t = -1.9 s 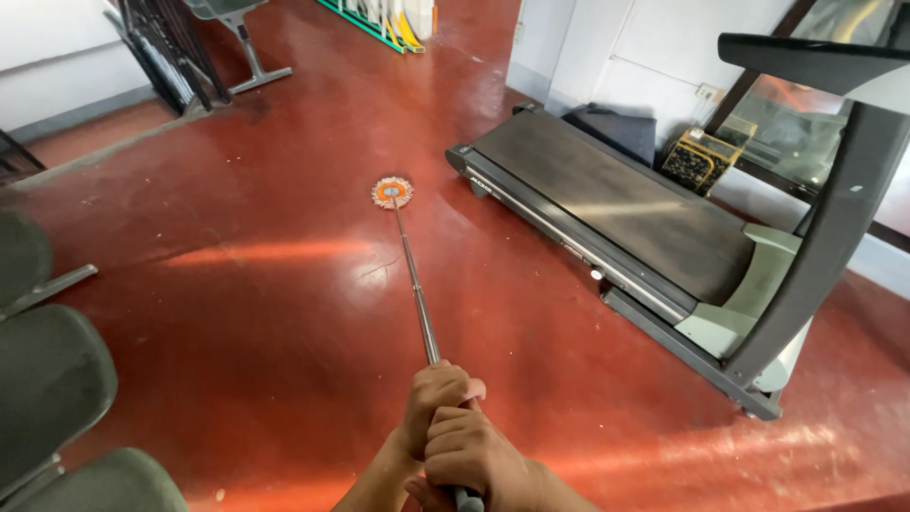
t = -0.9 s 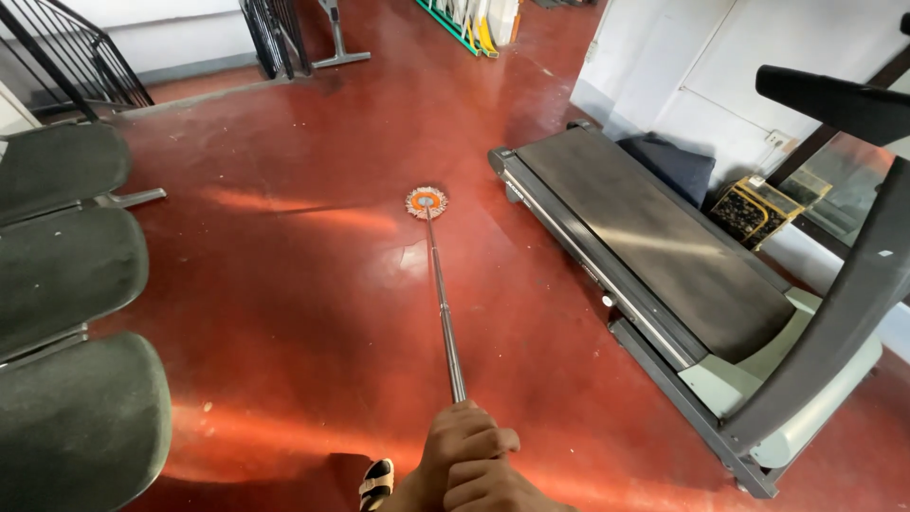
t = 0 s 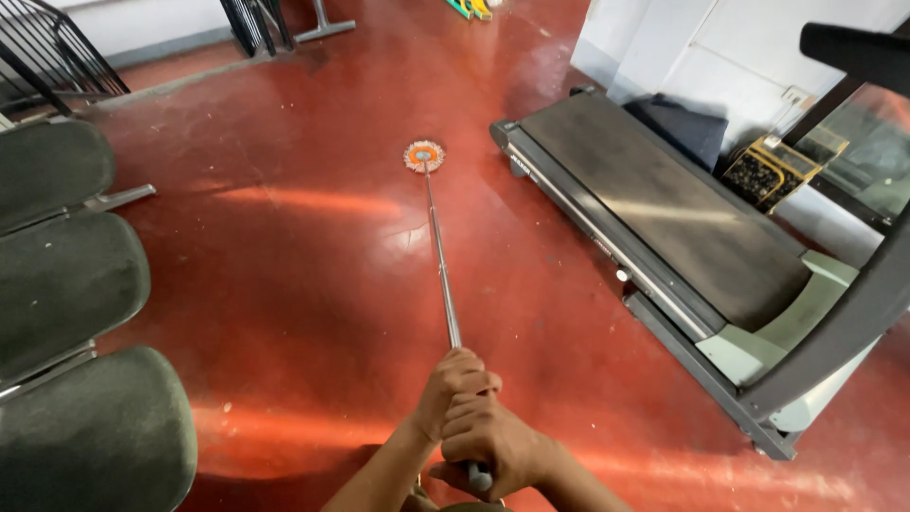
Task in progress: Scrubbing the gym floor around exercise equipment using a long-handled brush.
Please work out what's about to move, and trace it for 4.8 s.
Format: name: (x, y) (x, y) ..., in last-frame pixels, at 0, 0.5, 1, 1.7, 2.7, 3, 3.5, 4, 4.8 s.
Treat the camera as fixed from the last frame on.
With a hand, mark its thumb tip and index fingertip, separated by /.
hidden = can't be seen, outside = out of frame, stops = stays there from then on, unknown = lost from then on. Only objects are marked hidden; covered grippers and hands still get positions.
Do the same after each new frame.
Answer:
long-handled mop brush with round orange head: (442, 269) (466, 267) (458, 246) (463, 233) (490, 278) (459, 236) (484, 298) (488, 276) (444, 340)
left hand: (496, 389)/(496, 392) (559, 404)/(543, 334) (512, 423)/(499, 342) (519, 414)/(519, 352) (537, 455)/(550, 398) (491, 388)/(489, 351) (519, 401)/(530, 381) (512, 414)/(535, 391) (506, 485)/(488, 477)
right hand: (439, 472)/(478, 465) (498, 470)/(523, 484) (486, 393)/(506, 401) (489, 361)/(479, 343) (528, 472)/(548, 483) (476, 372)/(472, 359) (557, 496)/(565, 492) (514, 427)/(518, 432) outside

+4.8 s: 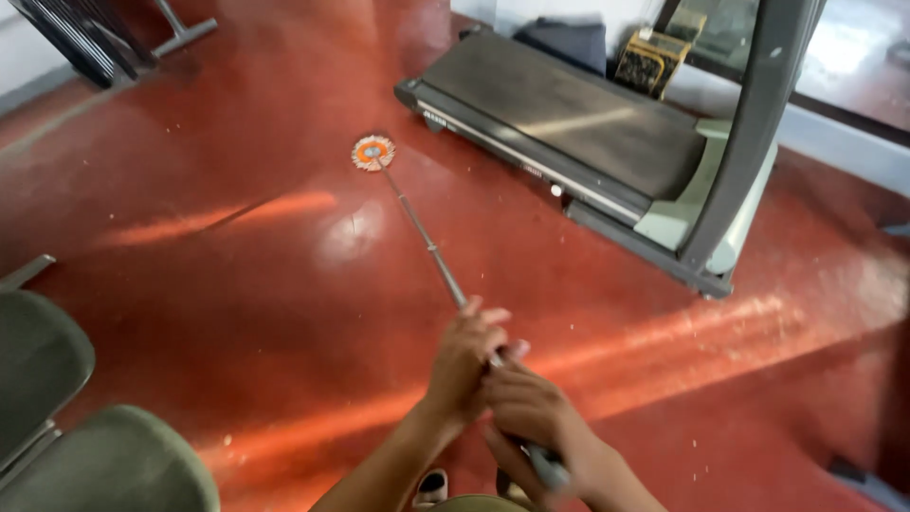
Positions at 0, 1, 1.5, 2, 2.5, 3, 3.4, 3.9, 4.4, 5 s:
long-handled mop brush with round orange head: (432, 249) (534, 378) (582, 347) (589, 375) (600, 395) (606, 403) outside outside outside (667, 483)
left hand: (521, 349)/(504, 353) (606, 509)/(582, 498) outside/(592, 452) outside/(588, 500) outside outside outside outside outside outside
right hand: (489, 441)/(514, 448) outside (604, 493)/outside outside outside outside outside outside outside outside

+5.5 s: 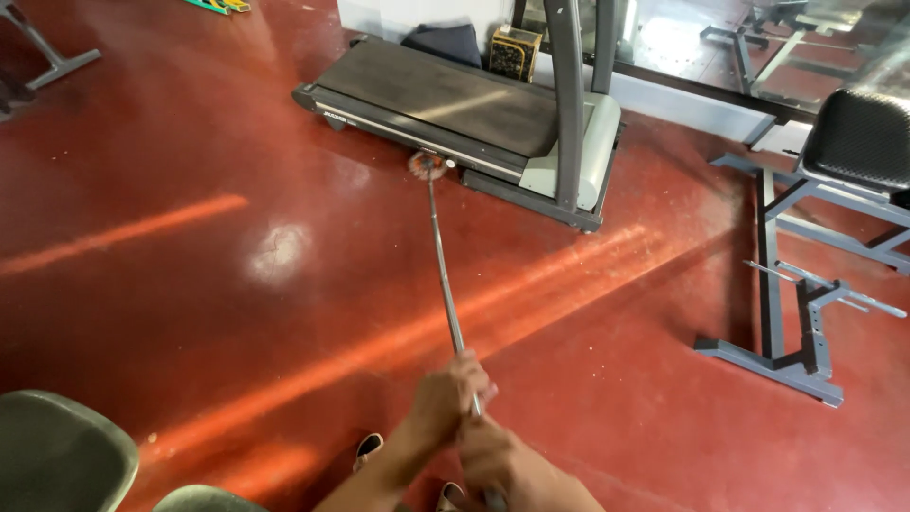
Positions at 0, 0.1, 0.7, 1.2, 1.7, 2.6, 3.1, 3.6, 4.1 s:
long-handled mop brush with round orange head: (444, 277) (443, 283) (427, 270) (412, 270) (400, 281) stops
left hand: (490, 386)/(481, 387) (498, 396)/(489, 402) (484, 360)/(474, 367) (476, 361)/(466, 373) (465, 381)/(451, 396) (466, 393)/(449, 410) (468, 388)/(454, 403) (462, 381)/(448, 396) (464, 394)/(453, 396)
right hand: (463, 498)/(484, 495) (466, 507)/outside (456, 436)/(471, 439) (445, 434)/(471, 437) (427, 465)/(459, 464) (418, 485)/(459, 482) (430, 481)/(471, 475) (430, 468)/(456, 466) (425, 477)/(447, 471)

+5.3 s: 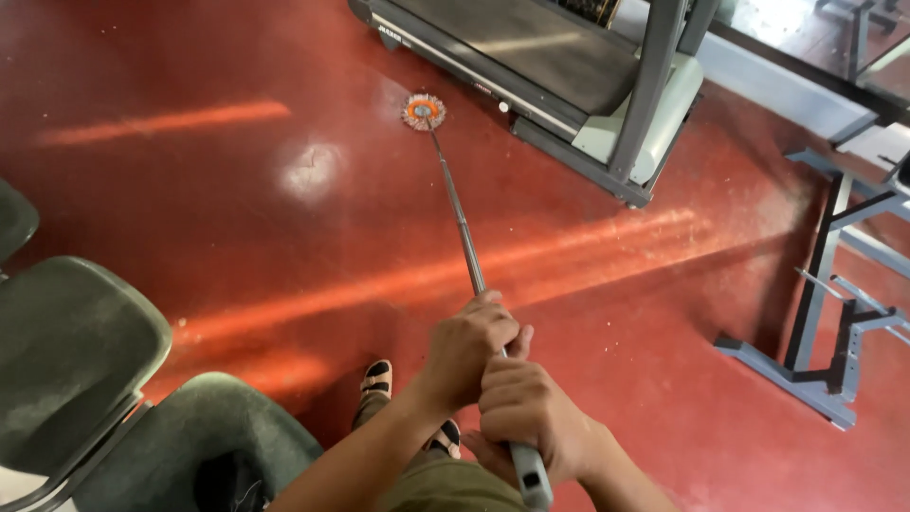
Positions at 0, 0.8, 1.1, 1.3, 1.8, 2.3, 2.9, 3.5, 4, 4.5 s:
long-handled mop brush with round orange head: (466, 239) (492, 246) (522, 271) (539, 296) (609, 408) (645, 385) (772, 313) (900, 232) (904, 154) outside
left hand: (519, 329)/(504, 342) (520, 356)/(513, 347) (557, 380)/(541, 369) (568, 428)/(565, 410) outside (622, 488)/(584, 477) (736, 405)/(704, 406) (811, 356)/(859, 330) (832, 265)/(856, 249) (886, 231)/(897, 219)
right hand: (473, 435)/(508, 441) (467, 425)/(497, 438) (498, 479)/outside outside outside outside (711, 507)/outside (885, 342)/(894, 353) (901, 242)/outside outside

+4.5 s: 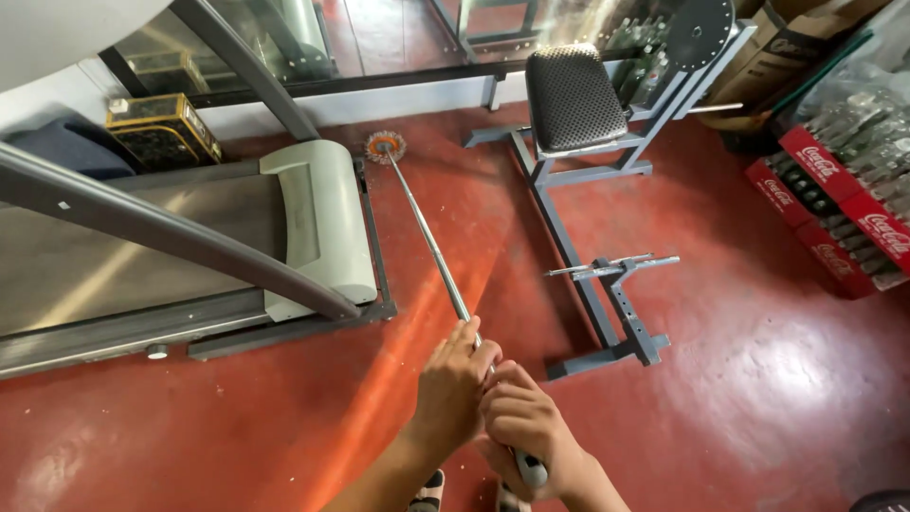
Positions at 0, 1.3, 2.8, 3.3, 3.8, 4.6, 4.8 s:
long-handled mop brush with round orange head: (435, 250) (578, 205) (596, 183) (590, 187) (583, 188) (587, 180) (601, 182)
left hand: (490, 372)/(487, 362) (623, 306)/(610, 305) (632, 290)/(617, 287) (616, 279)/(604, 277) (629, 273)/(618, 282) (653, 258)/(644, 267) (632, 269)/(624, 274)
right hand: (481, 440)/(495, 449) (657, 358)/(691, 359) (653, 332)/(678, 339) (634, 305)/(648, 312) (657, 339)/(694, 335) (679, 293)/(707, 301) (659, 294)/(676, 297)

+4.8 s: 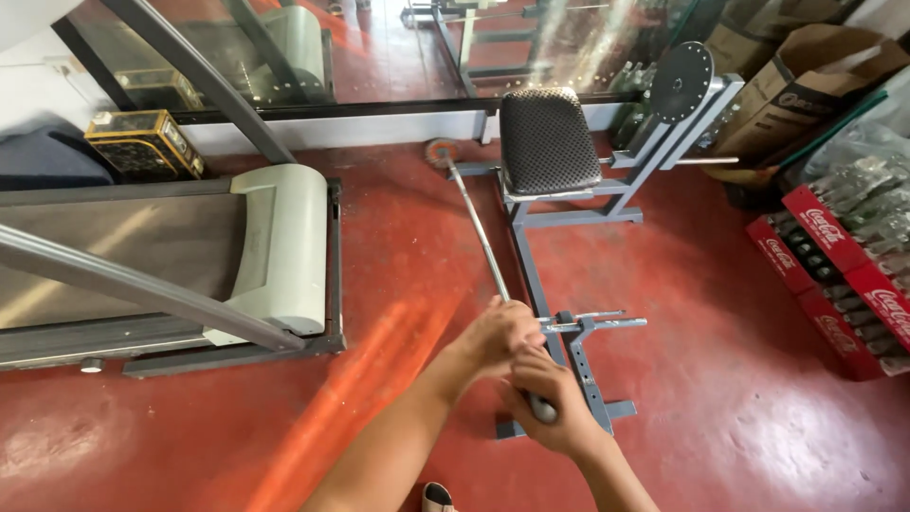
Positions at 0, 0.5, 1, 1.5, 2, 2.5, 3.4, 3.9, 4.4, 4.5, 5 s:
long-handled mop brush with round orange head: (486, 247) (430, 286) (273, 459) (201, 502) (237, 473) outside (213, 502) (385, 347) (412, 315) (399, 321) (334, 425)
left hand: (529, 342)/(518, 347) (497, 390)/(483, 394) outside outside/(311, 467) outside/(283, 499) outside/(280, 496) outside (425, 451)/(407, 447) (440, 409)/(429, 401) (430, 417)/(420, 409) outside
right hand: (503, 392)/(518, 400) (460, 465)/(473, 475) outside outside outside outside outside outside outside outside outside

